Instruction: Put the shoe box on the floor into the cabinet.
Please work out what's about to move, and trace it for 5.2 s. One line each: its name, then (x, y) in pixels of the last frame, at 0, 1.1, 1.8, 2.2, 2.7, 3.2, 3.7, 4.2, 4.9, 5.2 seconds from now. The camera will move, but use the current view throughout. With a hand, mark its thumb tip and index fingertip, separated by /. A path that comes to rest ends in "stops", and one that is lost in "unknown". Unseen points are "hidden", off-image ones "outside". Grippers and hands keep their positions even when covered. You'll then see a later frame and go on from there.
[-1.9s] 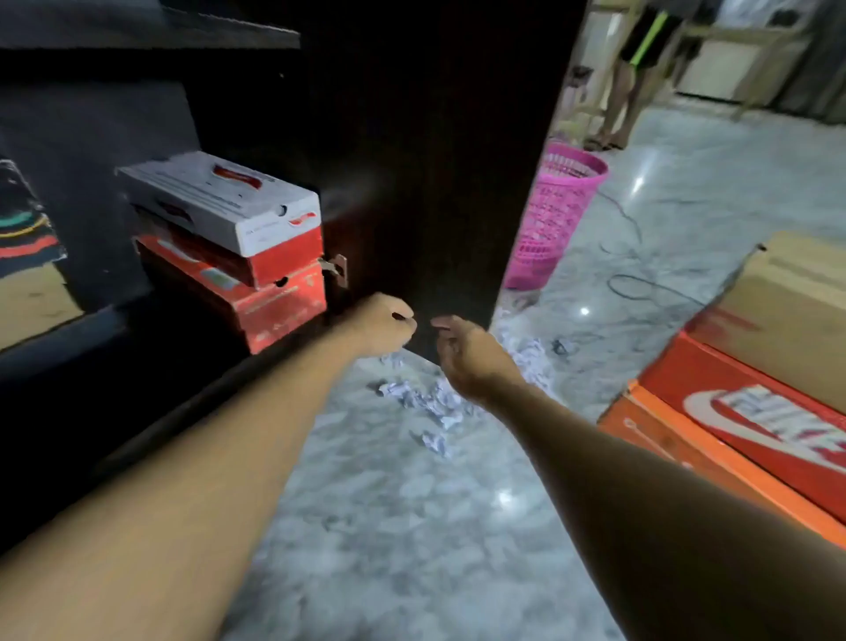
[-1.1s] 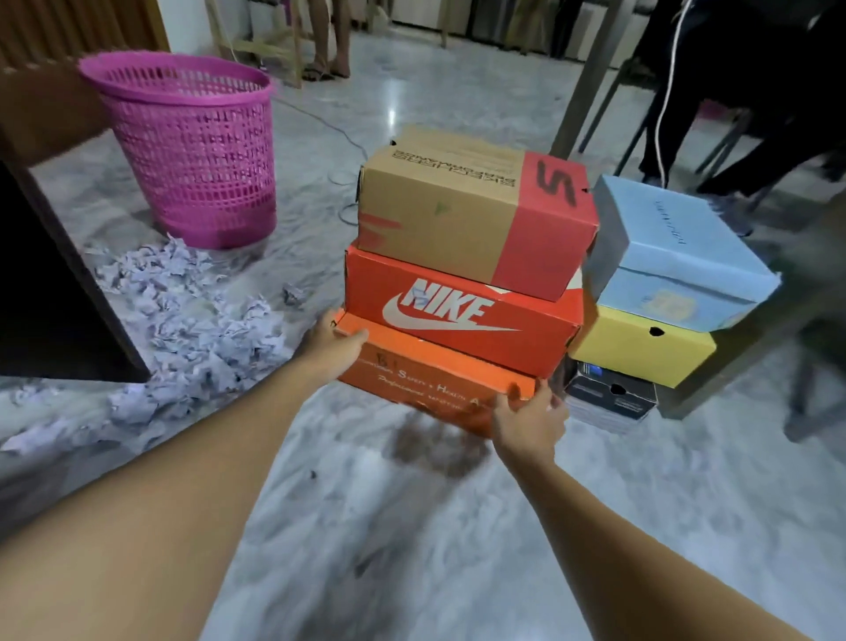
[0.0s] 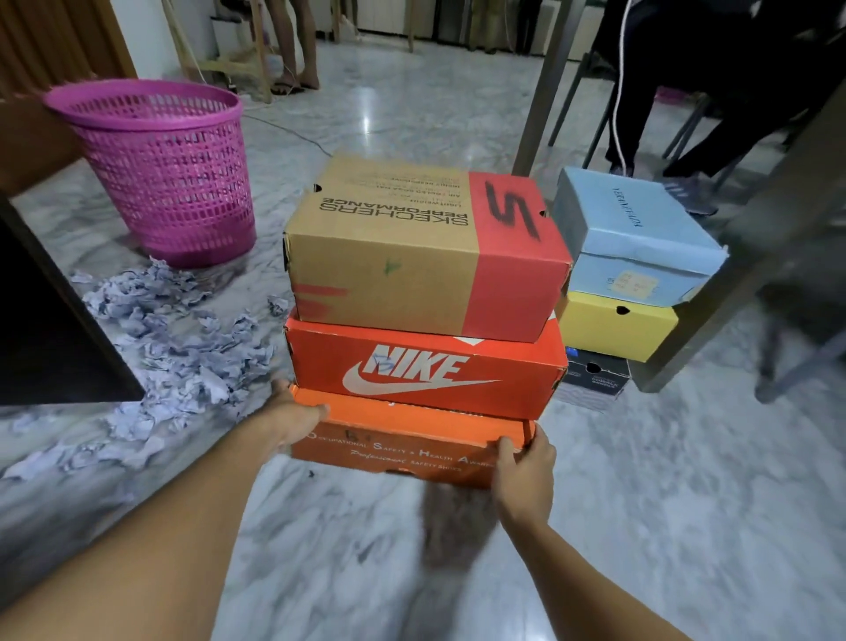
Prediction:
brown and red Skechers shoe box: (426, 248) (409, 287) (288, 297) outside hidden hidden hidden hidden hidden hidden
red Nike shoe box: (423, 366) (395, 389) (395, 389) (395, 389) (395, 389) (395, 389) (395, 389) (395, 389) (395, 389) (426, 386)
orange Dr. OSHA shoe box: (407, 443) (410, 525) stops
left hand: (328, 404)/(288, 382) (248, 248)/(301, 274) outside/(75, 297) unknown
right hand: (511, 431)/(528, 417) (575, 297)/(549, 297) (482, 250)/(475, 309) outside unknown

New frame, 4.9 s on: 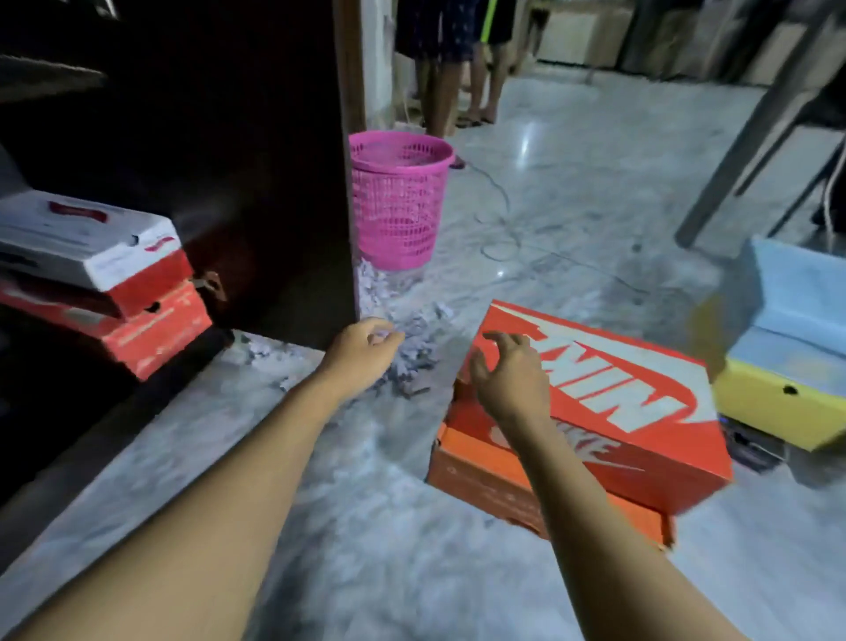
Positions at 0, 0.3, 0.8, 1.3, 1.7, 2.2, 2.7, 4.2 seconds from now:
red Nike shoe box: (595, 403) (604, 402) (602, 398) (492, 362) hidden hidden hidden hidden
left hand: (402, 333)/(398, 330) (476, 362)/(458, 363) (483, 363)/(480, 376) (327, 338)/(334, 352) outside unknown
right hand: (475, 352)/(482, 336) (579, 385)/(606, 377) (658, 407)/(701, 406) (570, 344)/(574, 333) (325, 224)/(338, 181) outside outside (426, 333)/(428, 316)

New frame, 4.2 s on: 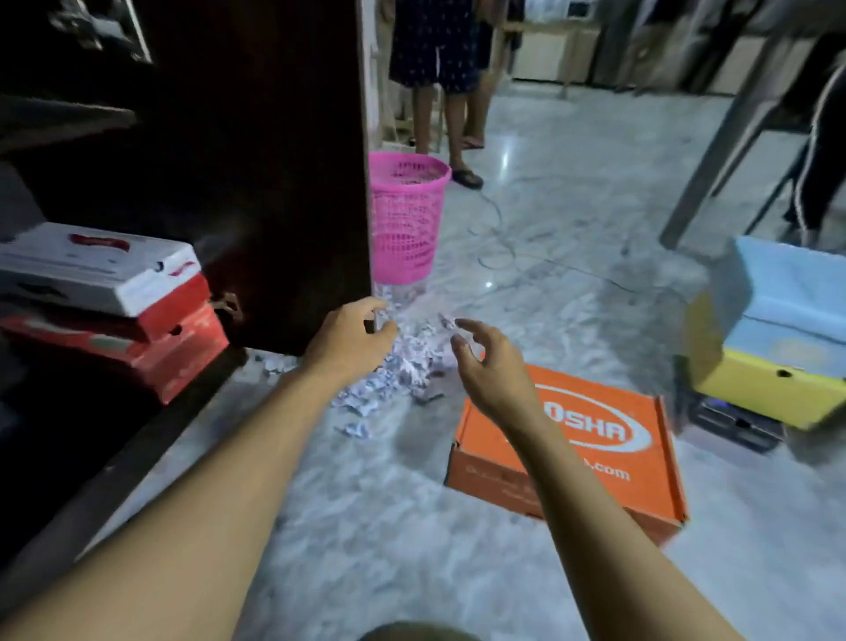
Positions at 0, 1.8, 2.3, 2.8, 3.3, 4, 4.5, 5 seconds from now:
orange Dr. OSHA shoe box: (571, 452) (318, 355) hidden hidden hidden hidden hidden hidden
left hand: (396, 323)/(392, 308) (101, 355)/(117, 401) unknown
right hand: (454, 338)/(452, 322) (449, 317)/(420, 316) outside unknown

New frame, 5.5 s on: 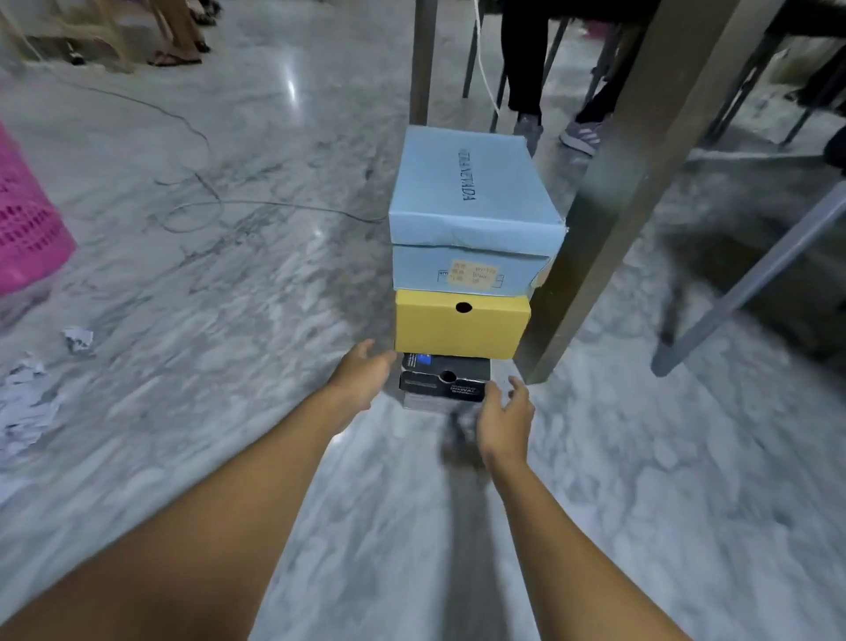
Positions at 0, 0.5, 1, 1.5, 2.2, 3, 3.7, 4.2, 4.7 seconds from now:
light blue Veranevada shoe box: (473, 211) (473, 211) (252, 302) outside outside hidden hidden hidden hidden
yellow Lace Lynelle shoe box: (461, 324) (461, 324) (287, 456) (111, 587) (58, 410) stops
black Skechers shoe box: (444, 381) (435, 388) (271, 540) outside hidden hidden hidden hidden hidden
left hand: (394, 350)/(371, 338) (401, 359)/(405, 365) (237, 507)/(231, 466) outside outside unknown
right hand: (495, 381)/(509, 375) (462, 373)/(463, 360) (308, 506)/(329, 469) outside/(135, 612) outside unknown

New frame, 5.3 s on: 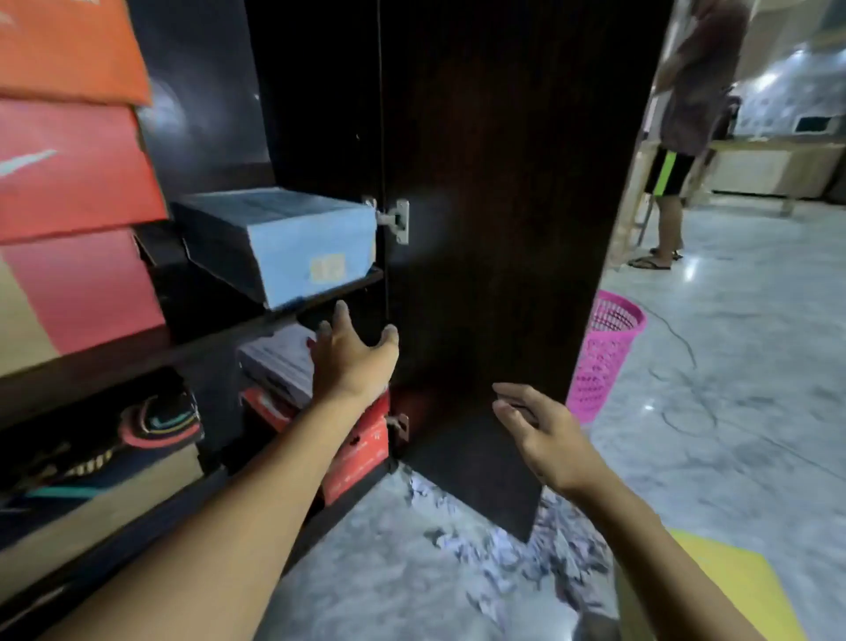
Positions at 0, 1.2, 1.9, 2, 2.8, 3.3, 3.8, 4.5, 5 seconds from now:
yellow Lace Lynelle shoe box: (727, 588) outside (564, 636) (536, 598) (363, 179) (316, 167) (278, 149) (278, 169) hidden
left hand: (390, 325)/(339, 302) outside (498, 634)/outside (462, 587)/(479, 612) (297, 124)/(298, 166) (289, 110)/(256, 160) (283, 123)/(249, 116) (406, 251)/(353, 221) (681, 618)/(626, 576)
right hand: (494, 404)/(487, 388) outside (653, 638)/(612, 574) (620, 586)/(583, 557) (456, 189)/(497, 162) (381, 176)/(417, 168) (306, 198)/(326, 147) (485, 334)/(488, 315) outside

